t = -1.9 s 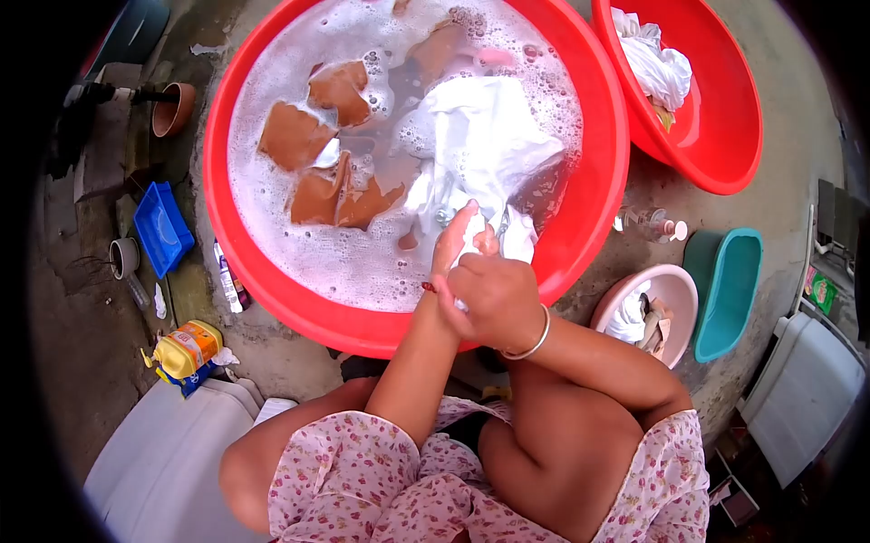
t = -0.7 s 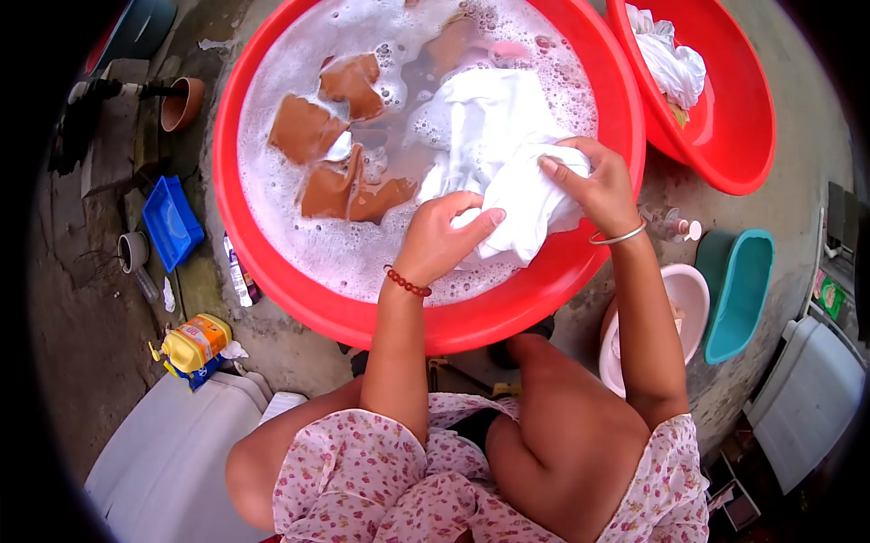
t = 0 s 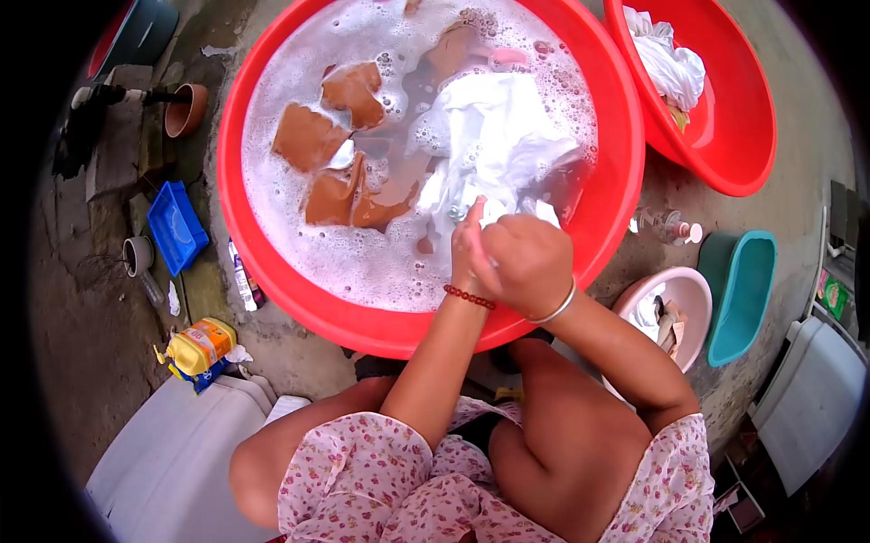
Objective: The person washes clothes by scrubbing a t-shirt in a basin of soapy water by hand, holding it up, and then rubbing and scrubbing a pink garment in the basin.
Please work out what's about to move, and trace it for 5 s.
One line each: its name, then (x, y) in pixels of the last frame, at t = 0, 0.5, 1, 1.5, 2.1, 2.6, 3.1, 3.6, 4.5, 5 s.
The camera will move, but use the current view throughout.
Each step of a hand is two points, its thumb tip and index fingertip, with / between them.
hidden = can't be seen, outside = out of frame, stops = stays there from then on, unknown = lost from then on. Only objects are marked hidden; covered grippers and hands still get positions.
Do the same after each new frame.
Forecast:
white t-shirt with green print: (492, 156) (484, 153) (493, 177) (501, 178) (496, 184) (499, 178) (496, 179) (496, 188) (493, 192) (487, 187)
left hand: (477, 216)/(494, 204) (448, 193)/(426, 159) (441, 191)/(465, 186) (455, 207)/(486, 221) (486, 213)/(511, 208) (472, 213)/(477, 228) (466, 219)/(486, 221) (496, 218)/(521, 208) (503, 217)/(533, 211) (435, 184)/(461, 170)
right hand: (474, 238)/(502, 254) (483, 167)/(497, 151) (440, 278)/(436, 269) (445, 273)/(466, 273) (493, 203)/(505, 208) (463, 281)/(478, 289) (463, 270)/(476, 272) (496, 186)/(505, 192) (504, 163)/(530, 172) (511, 187)/(538, 187)

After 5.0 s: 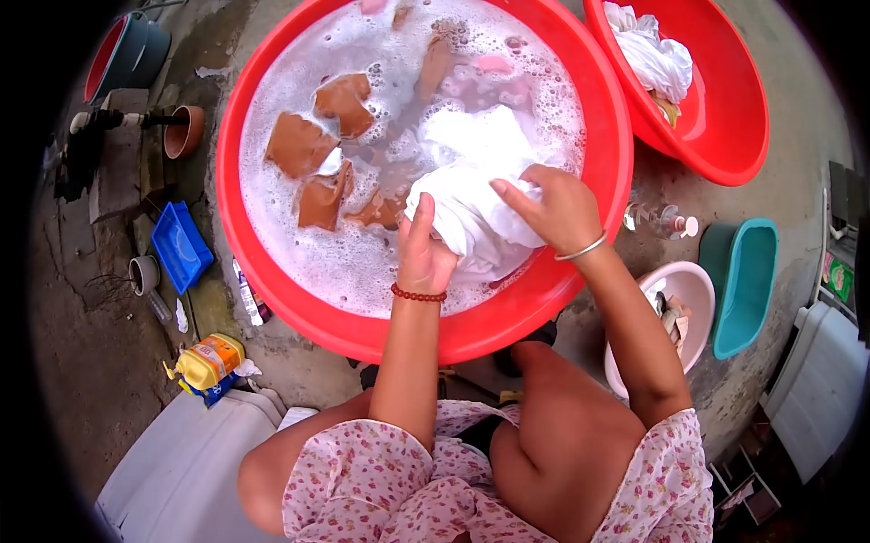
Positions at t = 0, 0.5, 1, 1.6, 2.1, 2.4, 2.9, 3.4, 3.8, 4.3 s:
white t-shirt with green print: (476, 190) (477, 178) (460, 209) (459, 176) (467, 185) (465, 190) (465, 186) (473, 182) stops
left hand: (422, 190)/(449, 174) (446, 208)/(478, 227) (354, 194)/(367, 183) (454, 214)/(477, 201) (476, 220)/(495, 220) (472, 226)/(489, 221) (466, 219)/(482, 213) (462, 226)/(478, 223) (466, 224)/(484, 222) (476, 222)/(491, 222)
right hand: (499, 188)/(528, 186) (446, 279)/(472, 286) (525, 245)/(528, 240) (438, 231)/(465, 234) (479, 185)/(501, 211) (473, 180)/(493, 204) (476, 185)/(494, 208) (448, 272)/(472, 282) (441, 281)/(465, 292) (455, 242)/(478, 259)

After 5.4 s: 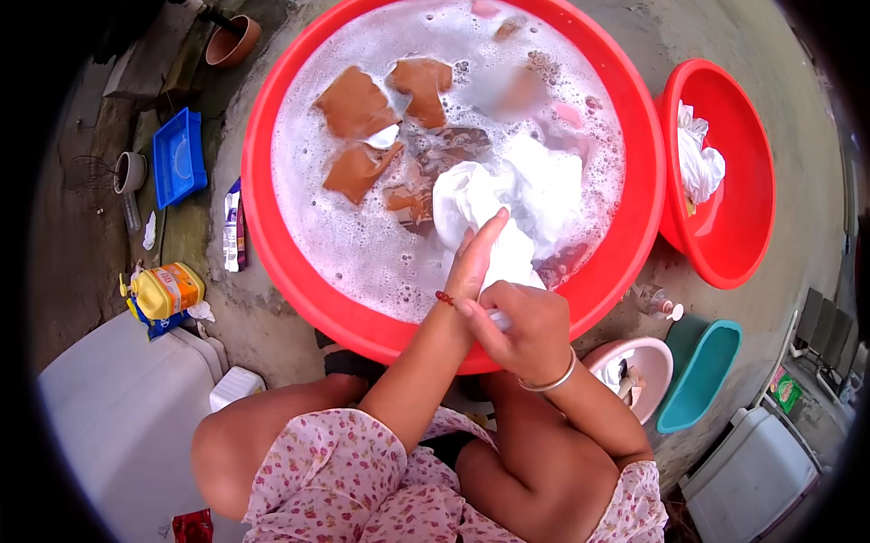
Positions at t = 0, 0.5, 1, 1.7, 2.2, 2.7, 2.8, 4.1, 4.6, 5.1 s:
white t-shirt with green print: (506, 210) (515, 206) (514, 199) (513, 207) (496, 189) (504, 209) (502, 211) (559, 223) (533, 212) (526, 228)
left hand: (496, 214)/(510, 218) (487, 228)/(508, 218) (481, 212)/(499, 217) (480, 215)/(494, 196) (495, 236)/(497, 240) (507, 223)/(524, 216) (505, 225)/(522, 223) (562, 265)/(551, 229) (516, 231)/(527, 243) (530, 252)/(545, 251)
right hand: (472, 305)/(493, 311) (510, 262)/(525, 287) (570, 225)/(582, 220) (533, 232)/(540, 260) (528, 245)/(531, 232) (536, 214)/(544, 234) (529, 233)/(537, 250) (626, 260)/(626, 255) (502, 284)/(516, 292) (549, 224)/(552, 243)

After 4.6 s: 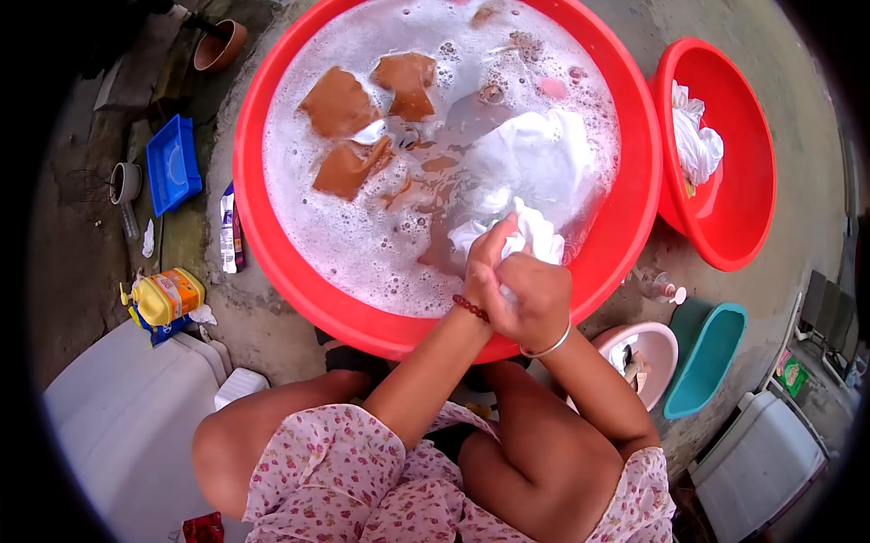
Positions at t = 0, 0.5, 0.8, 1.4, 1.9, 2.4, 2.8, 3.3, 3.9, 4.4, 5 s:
white t-shirt with green print: (519, 197) (514, 213) (517, 210) (522, 205) (515, 213) (515, 225) (529, 222) (507, 221) (524, 210) (539, 256) (450, 199)
left hand: (504, 217)/(516, 229) (519, 238)/(536, 236) (502, 233)/(517, 239) (508, 235)/(517, 249) (486, 201)/(474, 177) (469, 195)/(480, 202) (498, 217)/(498, 238) (396, 155)/(428, 182) (520, 211)/(518, 235) (538, 246)/(545, 259) (323, 159)/(360, 132)
right hand: (488, 272)/(503, 279) (538, 208)/(542, 228) (504, 242)/(517, 262) (499, 257)/(511, 276) (555, 197)/(561, 189) (451, 298)/(465, 295) (463, 285)/(485, 305) (555, 246)/(548, 231) (571, 200)/(564, 217) (554, 243)/(552, 209) (546, 212)/(550, 207)

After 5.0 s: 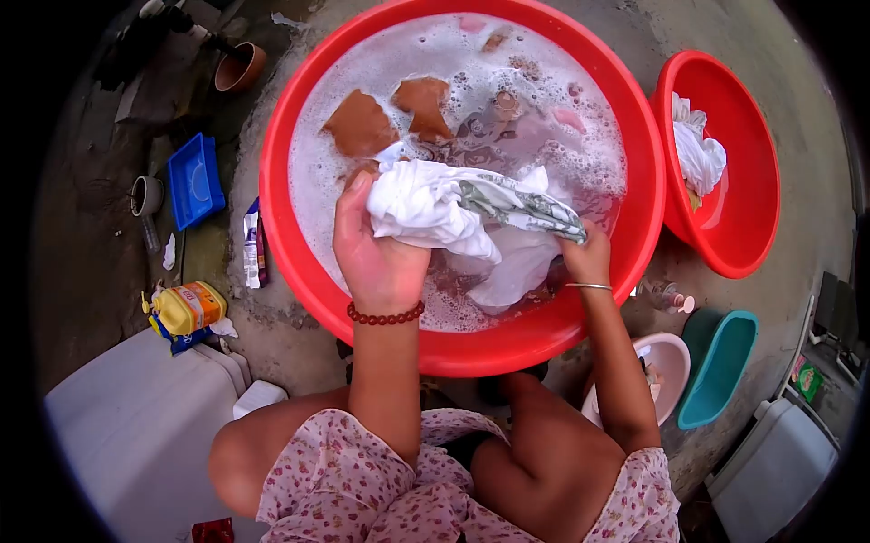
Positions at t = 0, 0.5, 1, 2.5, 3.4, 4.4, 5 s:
white t-shirt with green print: (469, 217) (491, 250) (534, 276) (713, 188) stops
pink garment: (567, 118) (567, 118) (567, 118) (567, 118) (523, 195) (516, 236) (516, 260)
left hand: (355, 179)/(388, 155) (490, 219)/(524, 207) (519, 244)/(559, 233) (460, 219)/(457, 216) (490, 217)/(498, 217) (547, 301)/(538, 291) (476, 219)/(511, 219)
right hand: (558, 228)/(562, 224) (485, 355)/(501, 321) (562, 221)/(540, 203) (641, 172)/(644, 163) (502, 246)/(517, 245) (536, 218)/(536, 224) (583, 319)/(569, 307)

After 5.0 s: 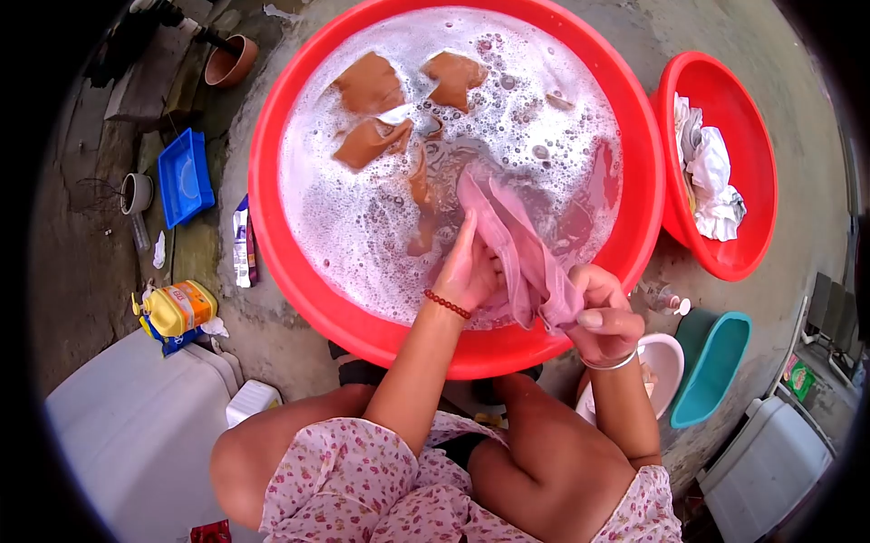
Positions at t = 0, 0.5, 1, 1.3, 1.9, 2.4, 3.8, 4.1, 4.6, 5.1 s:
pink garment: (521, 258) (500, 236) (553, 303) (481, 255) (497, 245) (488, 249) (473, 233) (528, 238) (483, 212) (488, 220)
left hand: (476, 213)/(512, 214) (388, 200)/(413, 182) (538, 381)/(616, 323) (457, 228)/(471, 240) (459, 221)/(485, 219) (444, 260)/(495, 231) (430, 243)/(449, 213) (457, 240)/(454, 203) (458, 271)/(443, 265) (543, 305)/(536, 303)
right hand: (592, 321)/(577, 308) (635, 295)/(637, 304) (496, 266)/(482, 248) (512, 276)/(505, 247) (592, 278)/(594, 255) (523, 237)/(532, 232) (556, 243)/(552, 236) (723, 276)/(723, 249) (557, 224)/(552, 213) (540, 260)/(543, 253)

